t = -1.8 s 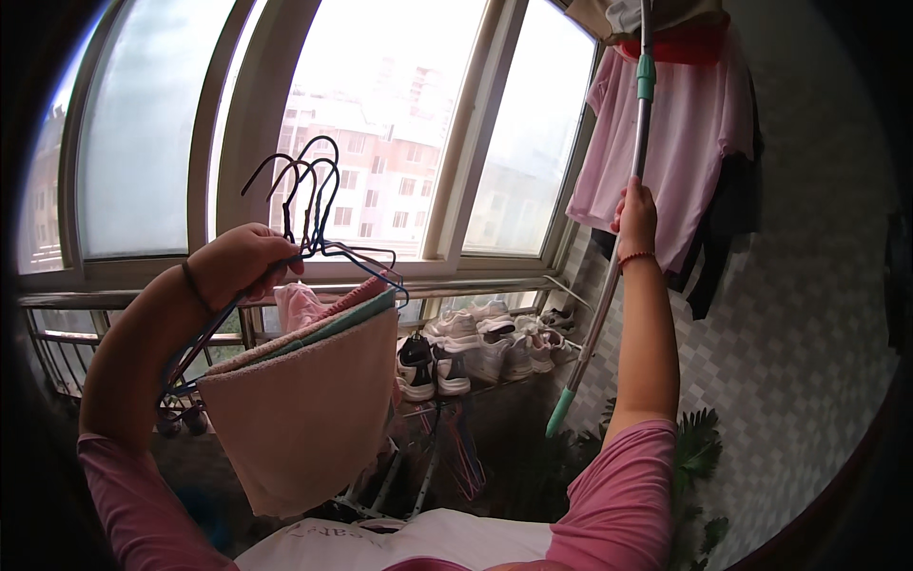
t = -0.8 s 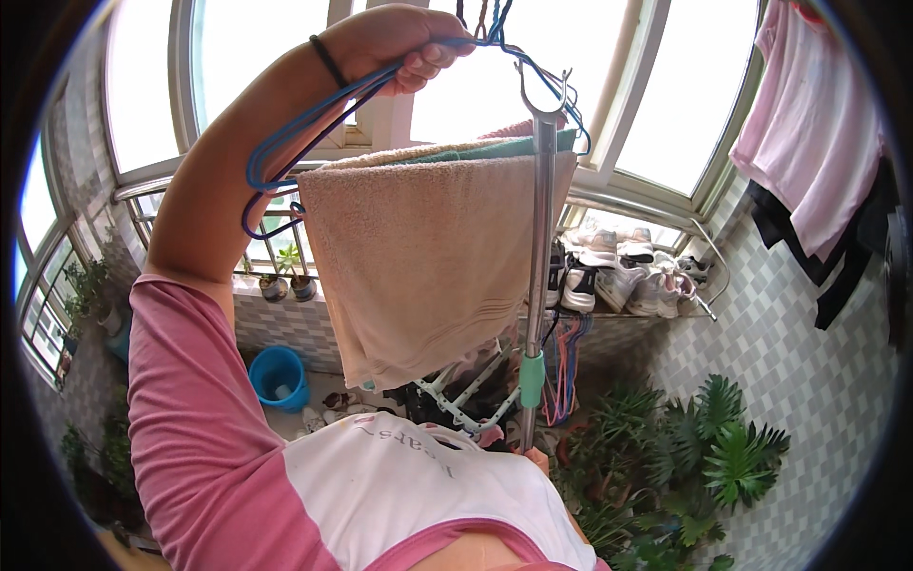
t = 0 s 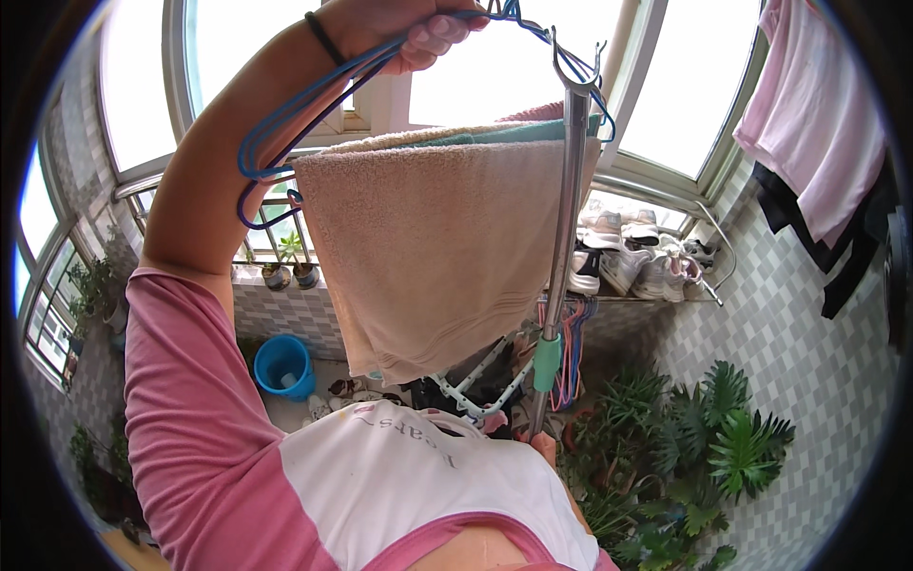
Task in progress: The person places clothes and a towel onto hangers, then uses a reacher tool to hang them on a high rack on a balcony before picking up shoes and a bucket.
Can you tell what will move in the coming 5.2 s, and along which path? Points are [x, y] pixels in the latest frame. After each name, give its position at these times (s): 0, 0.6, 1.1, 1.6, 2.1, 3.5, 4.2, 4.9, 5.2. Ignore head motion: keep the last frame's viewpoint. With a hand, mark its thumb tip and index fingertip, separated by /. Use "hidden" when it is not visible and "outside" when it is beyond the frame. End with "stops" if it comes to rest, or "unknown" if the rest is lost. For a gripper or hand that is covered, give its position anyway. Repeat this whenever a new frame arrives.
metal reacher pole with green collar: [539, 411] [540, 408] [576, 390] [809, 170] hidden [549, 411] [563, 399] [823, 113] hidden
beige towel on blue hanger: [428, 250] [435, 238] [502, 196] [795, 12] hidden hidden hidden hidden hidden
green towel on hanger: [499, 134] [503, 133] [372, 304] [396, 235] [389, 235] [440, 215] [490, 206] hidden hidden
cream-yellow towel on blue hanger: [392, 140] [395, 140] [374, 152] [358, 163] [351, 173] [409, 122] [359, 177] [380, 208] [380, 217]
pink towel on dark hanger: [535, 113] [536, 112] [500, 112] [468, 113] [472, 106] [516, 97] [545, 93] [447, 90] [451, 97]
left hand: [470, 11]/[458, 22] [478, 12]/[467, 21] [470, 38]/[466, 52] [402, 65]/[395, 78] [397, 71]/[391, 88] [471, 17]/[468, 35] [469, 16]/[465, 32] [372, 53]/[366, 67] [385, 60]/[377, 75]
right hand: [536, 436]/[521, 444] [537, 431]/[522, 441] [570, 420]/[549, 419] [759, 254]/[742, 257] unknown

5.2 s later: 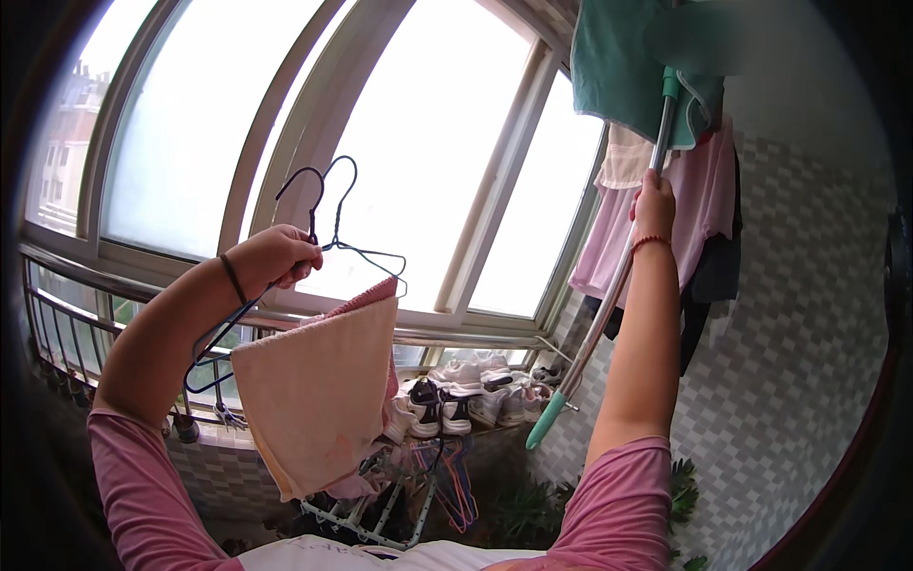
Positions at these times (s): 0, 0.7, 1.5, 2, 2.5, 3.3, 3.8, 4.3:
metal reacher pole with green collar: [658, 160] [638, 169] [450, 517] [446, 509] [446, 514] [577, 332] [639, 128] [624, 129]
green towel on hanger: [642, 69] [625, 93] [573, 118] stops
cream-yellow towel on blue hanger: [317, 393] [324, 395] [346, 376] [346, 375] [334, 383] [562, 196] [623, 32] [622, 53]
pink towel on dark hanger: [371, 295] [384, 301] [403, 288] [403, 288] [408, 294] [293, 364] [281, 371] [277, 369]
left hand: [319, 253]/[313, 267] [327, 255]/[321, 273] [368, 209]/[355, 230] [367, 207]/[345, 231] [372, 208]/[362, 232] [267, 207]/[263, 238] [261, 211]/[256, 242] [262, 216]/[257, 247]
right hand: [654, 171]/[641, 180] [633, 182]/[631, 196] [460, 541]/[450, 552] [457, 531]/[446, 545] [452, 536]/[441, 547] [552, 397]/[545, 400] [632, 149]/[630, 161] [616, 143]/[616, 160]

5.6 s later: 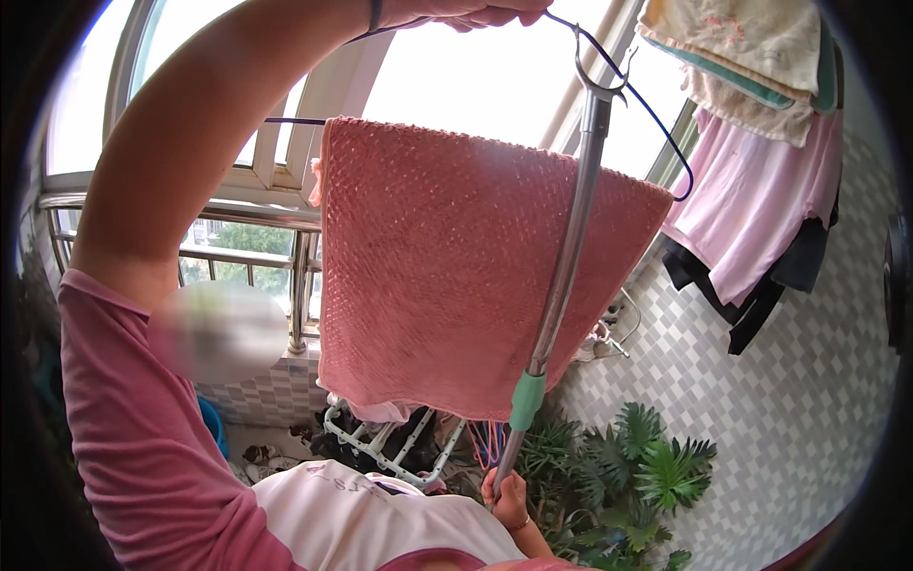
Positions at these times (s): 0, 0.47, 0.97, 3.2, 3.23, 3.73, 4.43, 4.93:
metal reacher pole with green collar: [516, 440] [574, 382] [693, 174] [517, 384] [512, 372] [516, 264] [503, 279] hidden
pink towel on dark hanger: [464, 271] [510, 186] [681, 32] hidden hidden hidden hidden hidden
left hand: outside/[514, 27] outside [413, 86]/[437, 41] [378, 410]/[370, 399] [381, 399]/[372, 387] [451, 273]/[432, 263] [422, 272]/[415, 263] [238, 500]/[229, 494]
right hand: [511, 479]/[488, 482] [542, 456]/[525, 443] [655, 253]/[645, 246] [558, 399]/[551, 391] [552, 399]/[546, 391] [525, 491]/[521, 490] [527, 496]/[522, 498] [458, 502]/[457, 504]

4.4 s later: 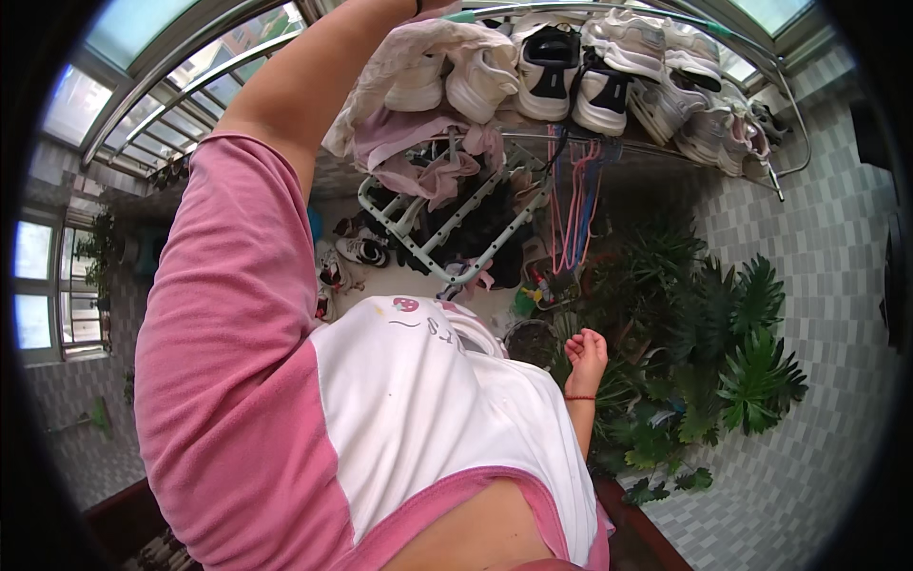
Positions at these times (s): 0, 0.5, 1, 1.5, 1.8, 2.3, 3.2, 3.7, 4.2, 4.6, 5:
white sneaker with red trim: hidden [317, 298] [317, 298] [317, 298] [317, 298] [317, 298] [340, 304] [338, 308] [341, 308] [344, 306] [351, 309]
white sneaker with red trim: hidden [327, 267] [327, 267] [327, 267] [327, 267] [327, 267] [327, 267] [330, 265] [340, 280] [347, 280] [351, 281]
left hand: outside [262, 303]/[256, 299] [321, 401]/[323, 402] [340, 425]/[343, 426] [360, 389]/[363, 389] [387, 386]/[383, 384] [382, 387]/[380, 386] [367, 344]/[360, 340] [346, 293]/[358, 301] [367, 298]/[357, 292] [369, 294]/[364, 293]
right hand: [588, 332]/[582, 331] [508, 309]/[508, 310] [414, 322]/[421, 321] [343, 313]/[350, 312] [339, 297]/[345, 296] [339, 321]/[330, 313] [356, 329]/[360, 313] [334, 287]/[340, 277] [352, 291]/[349, 289] [401, 249]/[400, 243] [390, 254]/[402, 242]

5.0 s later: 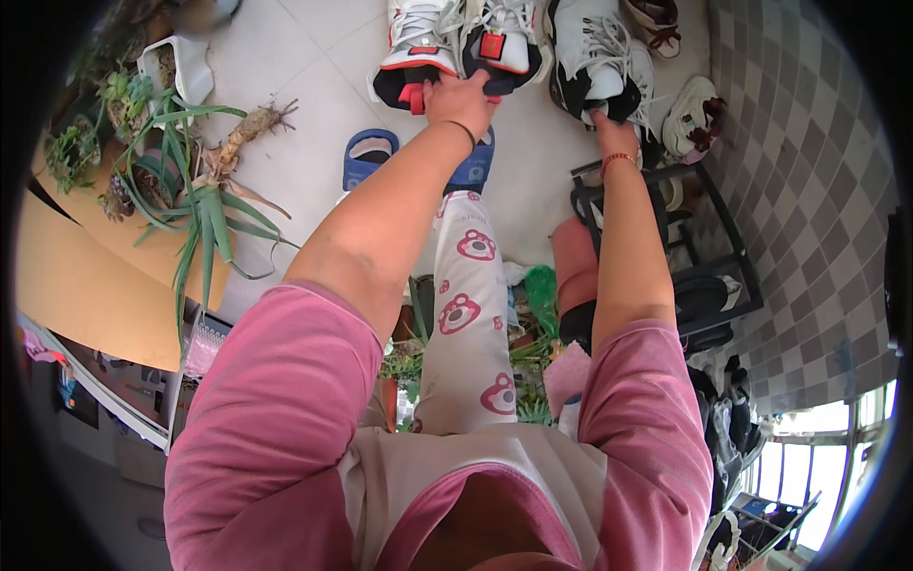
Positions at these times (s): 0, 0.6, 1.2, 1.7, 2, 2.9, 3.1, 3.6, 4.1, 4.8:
white sneaker with red trim: [418, 50] [284, 146] [217, 432] [327, 477] [323, 468] [279, 460] [259, 459] [216, 439] [163, 390] [131, 348]
white sneaker with red trim: [502, 40] [334, 104] [222, 470] [281, 482] [293, 471] [260, 461] [241, 460] [199, 438] [149, 387] [121, 344]
pair of black-and-white sneakers: [602, 69] [522, 92] outside [200, 466] [224, 459] [189, 473] [177, 457] [150, 411] [125, 375] [111, 345]
left hand: [486, 102]/[480, 81] [373, 210]/[353, 187] [294, 483]/[268, 451] [307, 489]/[304, 467] [319, 480]/[320, 460] [275, 464]/[276, 454] [257, 464]/[258, 454] [212, 444]/[214, 433] [160, 391]/[160, 383] [132, 354]/[133, 349]
right hand: [592, 111]/[615, 121] [552, 164]/[546, 151] outside/[527, 495] [268, 512]/[251, 481] [213, 459]/[216, 455] [181, 472]/[181, 463] [171, 454]/[170, 437] [145, 387]/[147, 381] [121, 339]/[123, 332] [107, 296]/[110, 294]

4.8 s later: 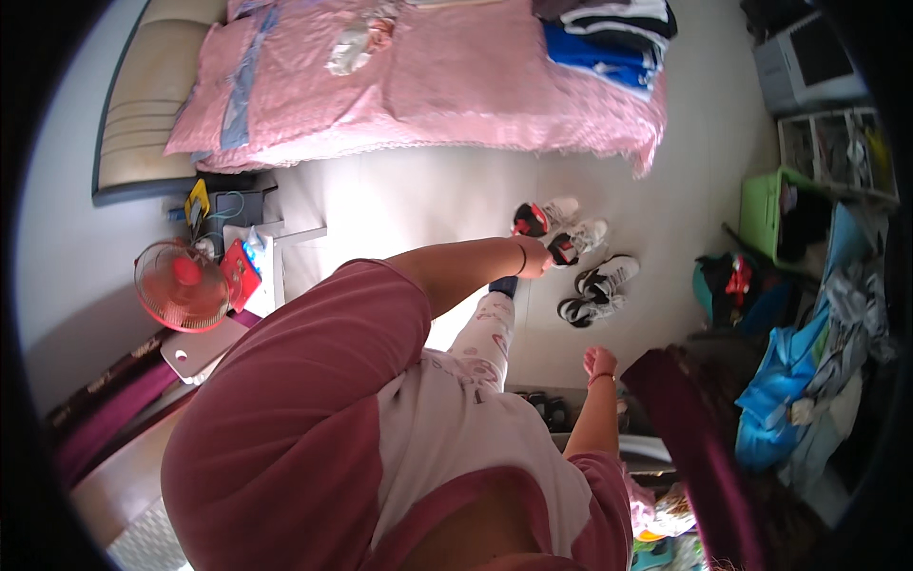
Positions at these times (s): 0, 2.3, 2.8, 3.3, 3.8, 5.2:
small cream cloth: [348, 50] [305, 90] [309, 124] [294, 213] [333, 302] [393, 337]
small peach-pink cloth: [381, 31] [346, 32] [292, 102] [236, 195] [274, 350] hidden
crumpled pale pinkish-white cloth: [385, 9] [385, 9] [399, 19] [253, 172] [284, 358] [356, 402]
left hand: [538, 270]/[538, 268] [310, 101]/[300, 92] [303, 137]/[305, 144] [275, 194]/[268, 194] [299, 332]/[309, 343] [362, 390]/[371, 400]
right hand: [597, 346]/[592, 347] [358, 70]/[356, 69] [407, 15]/[416, 18] [275, 155]/[271, 157] [273, 282]/[275, 281] [303, 274]/[305, 270]

